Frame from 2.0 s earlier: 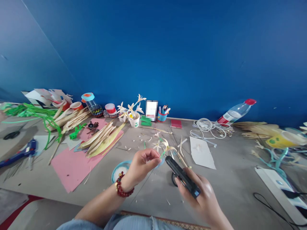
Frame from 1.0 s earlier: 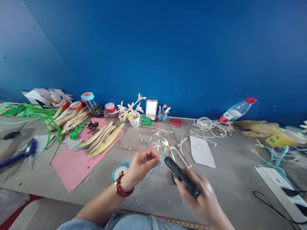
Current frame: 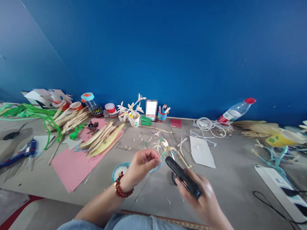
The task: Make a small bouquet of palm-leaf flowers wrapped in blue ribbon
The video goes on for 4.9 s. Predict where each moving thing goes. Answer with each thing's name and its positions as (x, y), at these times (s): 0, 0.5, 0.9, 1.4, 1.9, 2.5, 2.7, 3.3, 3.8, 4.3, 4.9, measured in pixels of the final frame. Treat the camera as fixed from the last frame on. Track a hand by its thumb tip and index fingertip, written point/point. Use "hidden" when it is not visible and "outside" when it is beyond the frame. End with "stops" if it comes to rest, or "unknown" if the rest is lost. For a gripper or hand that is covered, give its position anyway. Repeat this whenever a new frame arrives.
black hot glue gun: (183, 176) (190, 171) (210, 167) (213, 170) stops
palm-leaf flower on long wire stem: (166, 149) (162, 147) (146, 141) (160, 146) (156, 146) (159, 149) stops
left hand: (163, 159)/(158, 164) (161, 159)/(157, 162) (145, 155)/(141, 157) (157, 161)/(152, 163) (153, 159)/(151, 162) (156, 163)/(153, 166) (157, 163)/(153, 166) (156, 164)/(152, 168) (157, 165)/(153, 169) (157, 165)/(153, 169) (157, 164)/(155, 171)
right hand: (179, 180)/(180, 182) (186, 177)/(187, 172) (212, 172)/(213, 169) (177, 173)/(172, 166) (163, 168)/(163, 168) (160, 162)/(162, 163) (160, 161)/(162, 164) (159, 160)/(161, 162) (160, 160)/(164, 159) (160, 161)/(160, 166) (161, 161)/(162, 165)

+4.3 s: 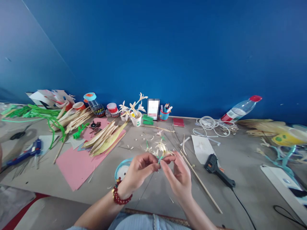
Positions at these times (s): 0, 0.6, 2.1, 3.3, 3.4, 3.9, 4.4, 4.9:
left hand: (160, 164)/(156, 169) (160, 163)/(158, 170) (159, 161)/(158, 168) (159, 161)/(156, 165) (159, 161)/(156, 165) (159, 160)/(156, 165) (158, 159)/(155, 165) (157, 158)/(154, 164)
right hand: (163, 161)/(164, 165) (164, 160)/(165, 165) (165, 160)/(168, 163) (165, 159)/(164, 154) (165, 159)/(164, 155) (164, 158)/(164, 157) (164, 157)/(165, 157) (164, 159)/(164, 160)

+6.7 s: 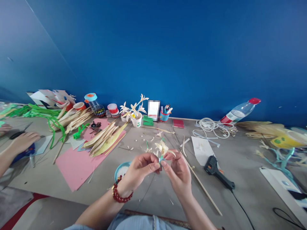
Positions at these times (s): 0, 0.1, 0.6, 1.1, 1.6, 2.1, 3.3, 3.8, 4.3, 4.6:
palm-leaf flower on long wire stem: (162, 149) (162, 149) (163, 149) (164, 151) (168, 152) (173, 152) (172, 152) (175, 153) stops
left hand: (160, 164)/(157, 167) (160, 162)/(157, 166) (159, 161)/(157, 168) (160, 163)/(157, 170) (164, 165)/(158, 171) (162, 164)/(161, 168) (161, 165)/(160, 170) (162, 166)/(160, 168) (160, 166)/(161, 171) (157, 162)/(160, 160)
right hand: (164, 161)/(166, 161) (164, 161)/(165, 161) (164, 161)/(163, 164) (165, 163)/(163, 167) (165, 163)/(167, 169) (166, 160)/(167, 165) (165, 159)/(168, 162) (165, 159)/(169, 163) stops

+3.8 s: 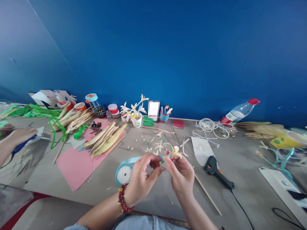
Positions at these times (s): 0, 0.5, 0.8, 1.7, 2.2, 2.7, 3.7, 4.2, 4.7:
palm-leaf flower on long wire stem: (175, 152) (174, 150) (176, 150) (172, 152) (170, 150) (169, 149) stops
left hand: (162, 165)/(160, 167) (160, 165)/(161, 170) (157, 161)/(160, 159) (160, 160)/(159, 163) (162, 159)/(158, 164) (160, 161)/(159, 165) stops

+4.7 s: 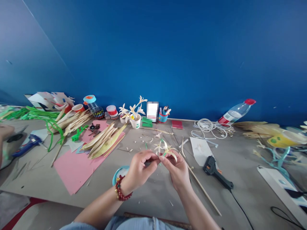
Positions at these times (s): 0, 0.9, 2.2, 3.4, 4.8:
palm-leaf flower on long wire stem: (166, 150) (164, 147) (160, 145) (135, 131) (150, 141)
palm-leaf flower with short green stem: hidden hidden hidden (155, 157) (160, 145)
light blue ribbon on a spool: (120, 175) (120, 175) (128, 183) (125, 181) (124, 177)
left hand: (158, 160)/(158, 165) (158, 159)/(157, 164) (157, 157)/(152, 162) (139, 146)/(137, 150) (154, 154)/(150, 160)
right hand: (161, 156)/(164, 159) (161, 153)/(164, 158) (165, 152)/(163, 150) (178, 153)/(175, 150) (158, 150)/(161, 151)

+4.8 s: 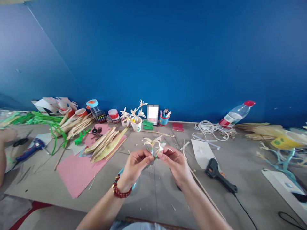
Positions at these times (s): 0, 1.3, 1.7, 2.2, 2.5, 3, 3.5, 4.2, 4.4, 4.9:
right hand: (159, 153)/(162, 154) (159, 152)/(161, 155) (160, 152)/(161, 154) (161, 152)/(162, 153) (161, 152)/(162, 154) (160, 153)/(161, 156) (158, 153)/(160, 156) (158, 153)/(160, 156) (158, 154)/(159, 157) (158, 157)/(158, 159)

